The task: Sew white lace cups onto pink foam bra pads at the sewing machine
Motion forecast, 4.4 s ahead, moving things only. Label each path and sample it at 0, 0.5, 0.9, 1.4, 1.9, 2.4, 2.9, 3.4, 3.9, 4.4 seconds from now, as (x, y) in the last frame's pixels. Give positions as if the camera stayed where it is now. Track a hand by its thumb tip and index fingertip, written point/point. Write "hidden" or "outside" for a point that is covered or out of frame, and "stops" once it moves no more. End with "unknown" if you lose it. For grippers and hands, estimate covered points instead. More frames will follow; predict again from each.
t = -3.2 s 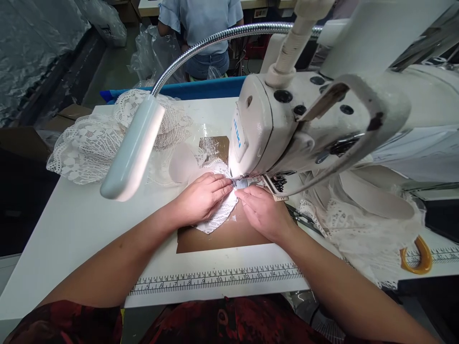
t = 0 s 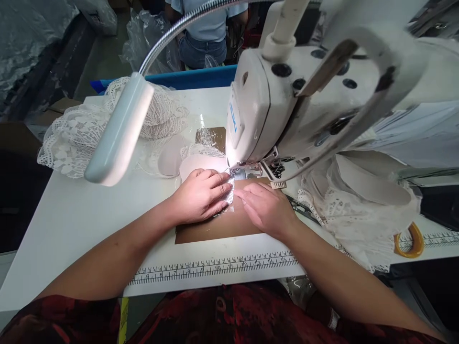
pink foam bra pad with white lace cup: (205, 176) (204, 176) (204, 174) (204, 174) (204, 173) (205, 174) (204, 174) (204, 173) (203, 167) (202, 163)
left hand: (227, 203)/(233, 188) (224, 197)/(220, 200) (221, 201)/(217, 202) (218, 197)/(214, 204) (221, 207)/(227, 205) (223, 211)/(227, 207) (223, 202)/(228, 198) (227, 197)/(232, 185) (224, 193)/(232, 186) (222, 187)/(232, 178)
right hand: (246, 199)/(235, 196) (241, 208)/(231, 203) (233, 216)/(225, 208) (228, 218)/(223, 206) (228, 222)/(224, 211) (234, 217)/(229, 210) (236, 211)/(233, 208) (241, 208)/(233, 206) (245, 198)/(233, 189) (247, 191)/(233, 181)

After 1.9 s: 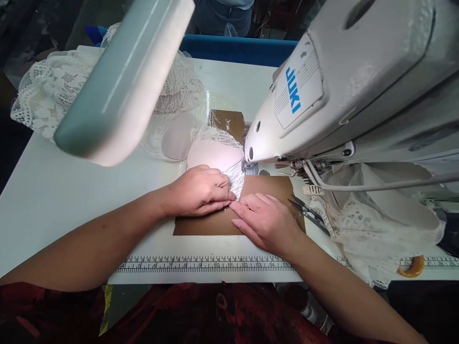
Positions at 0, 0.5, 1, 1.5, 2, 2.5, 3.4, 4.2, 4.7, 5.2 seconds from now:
pink foam bra pad with white lace cup: (215, 161) (216, 162) (216, 162) (215, 161) (214, 154) (214, 148) (209, 178) (207, 180) (208, 178) (207, 172)
left hand: (230, 202)/(236, 200) (233, 206)/(235, 201) (234, 197)/(238, 193) (238, 191)/(244, 179) (235, 187)/(244, 180) (233, 180)/(244, 171) (239, 192)/(243, 182) (238, 195)/(246, 180) stops
right hand: (235, 219)/(231, 206) (243, 215)/(237, 206) (246, 208)/(241, 204) (252, 206)/(242, 202) (257, 195)/(243, 183) (259, 188)/(245, 175) (261, 196)/(247, 188) (247, 213)/(244, 208) (249, 211)/(252, 215) (251, 206)/(247, 204)

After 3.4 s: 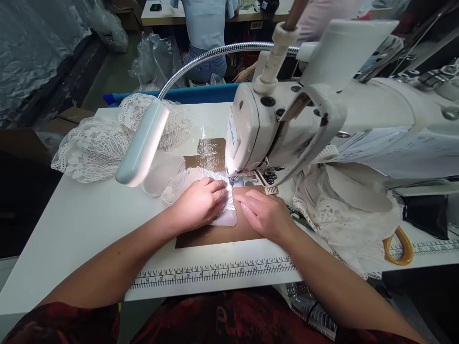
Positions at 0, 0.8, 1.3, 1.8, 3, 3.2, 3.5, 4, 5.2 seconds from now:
pink foam bra pad with white lace cup: (201, 194) (200, 196) (200, 194) (200, 190) (194, 167) (193, 165) (179, 172) (216, 222) (216, 241)
small black thread snips: (299, 218) (299, 218) (299, 218) (299, 218) (299, 218) (299, 218) (292, 212) (281, 203) (245, 199)
left hand: (226, 203)/(230, 194) (227, 205)/(233, 193) (227, 203)/(234, 191) (226, 204)/(232, 190) (214, 188)/(220, 175) (213, 188)/(216, 176) (196, 181)/(204, 177) (223, 223)/(229, 197) (228, 217)/(221, 214)
right hand: (246, 203)/(235, 198) (235, 219)/(234, 216) (237, 218)/(242, 222) (238, 213)/(237, 213) (236, 203)/(229, 194) (240, 210)/(232, 197) (287, 217)/(275, 203) (289, 207)/(287, 210) (237, 202)/(233, 203)

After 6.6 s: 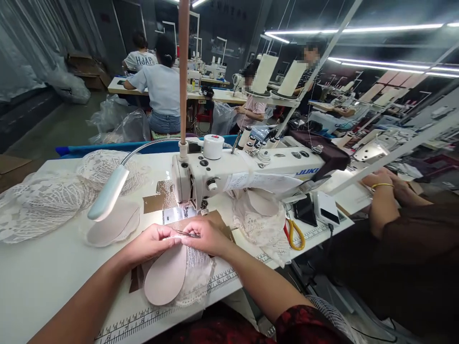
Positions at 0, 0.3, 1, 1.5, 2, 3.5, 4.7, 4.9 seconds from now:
pink foam bra pad with white lace cup: (174, 273) (176, 268) (172, 268) (174, 270) (179, 274) (179, 280) (204, 277) (204, 277)
pink foam bra pad with white lace cup: (113, 224) (113, 224) (113, 224) (113, 224) (113, 224) (113, 224) (160, 263) (160, 261)
small black thread snips: (188, 233) (188, 231) (189, 232) (187, 230) (188, 233) (186, 242) (178, 232) (180, 230)
left hand: (182, 239)/(179, 248) (181, 241)/(173, 247) (180, 240)/(183, 239) (182, 240)/(185, 241) (170, 249)/(180, 235) (180, 250)/(176, 257) (159, 233)/(158, 240) (158, 238)/(165, 229)
right hand: (182, 240)/(185, 238) (182, 239)/(185, 239) (188, 236)/(184, 233) (183, 236)/(182, 230) (178, 245)/(183, 241) (180, 248)/(181, 245) (168, 242)/(168, 238) (167, 239)/(168, 237)

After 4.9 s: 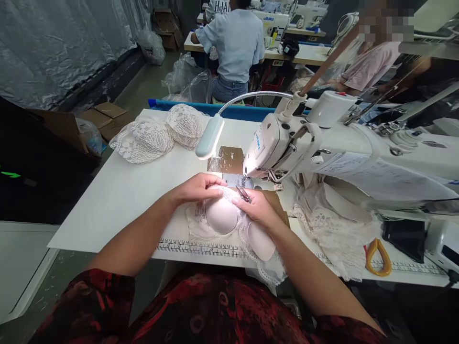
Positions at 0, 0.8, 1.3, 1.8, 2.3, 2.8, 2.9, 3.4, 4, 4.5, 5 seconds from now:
pink foam bra pad with white lace cup: (222, 214) (221, 219) (221, 220) (214, 216) (222, 221) (220, 219) (220, 220) (219, 226) (229, 217) (230, 208) (231, 203)
small black thread snips: (244, 195) (247, 193) (242, 196) (240, 198) (242, 197) (244, 194) (241, 196) (237, 201) (255, 199) (251, 203) (248, 205)
left hand: (225, 194)/(228, 189) (239, 199)/(235, 205) (239, 203)/(234, 208) (216, 200)/(220, 195) (233, 201)/(227, 201) (235, 199)/(235, 202) (235, 199)/(235, 202) (237, 207)/(226, 211) (229, 197)/(220, 199) (236, 191)/(235, 186) (239, 200)/(244, 192)
right hand: (232, 199)/(229, 198) (246, 195)/(237, 191) (239, 197)/(236, 196) (236, 201)/(235, 209) (233, 199)/(234, 202) (245, 196)/(238, 191) (241, 200)/(236, 195) (236, 204)/(234, 202) (247, 200)/(248, 202) (251, 204)/(243, 197) (250, 205)/(246, 197)

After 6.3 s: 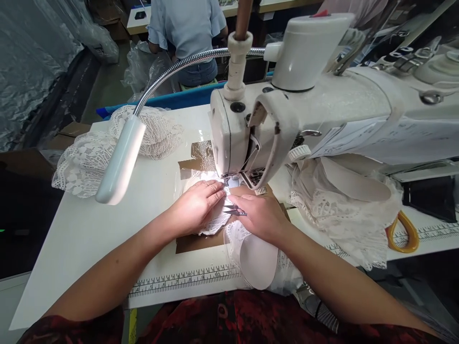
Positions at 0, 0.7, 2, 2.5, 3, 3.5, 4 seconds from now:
pink foam bra pad with white lace cup: (259, 261) (259, 261) (248, 255) (101, 192) (82, 169) hidden hidden
pink foam bra pad with white lace cup: (207, 204) (202, 196) (194, 204) (45, 204) (70, 169) (79, 175) (79, 175)
small black thread snips: (235, 211) (235, 212) (267, 228) (136, 182) (160, 172) (358, 204) (434, 206)
left hand: (218, 203)/(227, 193) (221, 204)/(227, 193) (200, 200)/(204, 195) (69, 199)/(74, 201) (114, 171)/(97, 149) (149, 210)/(154, 195) (320, 257)/(313, 240)
right hand: (237, 210)/(230, 200) (238, 209)/(229, 200) (257, 231)/(261, 236) (128, 188)/(118, 179) (163, 175)/(148, 168) (338, 200)/(333, 189) (415, 198)/(400, 190)

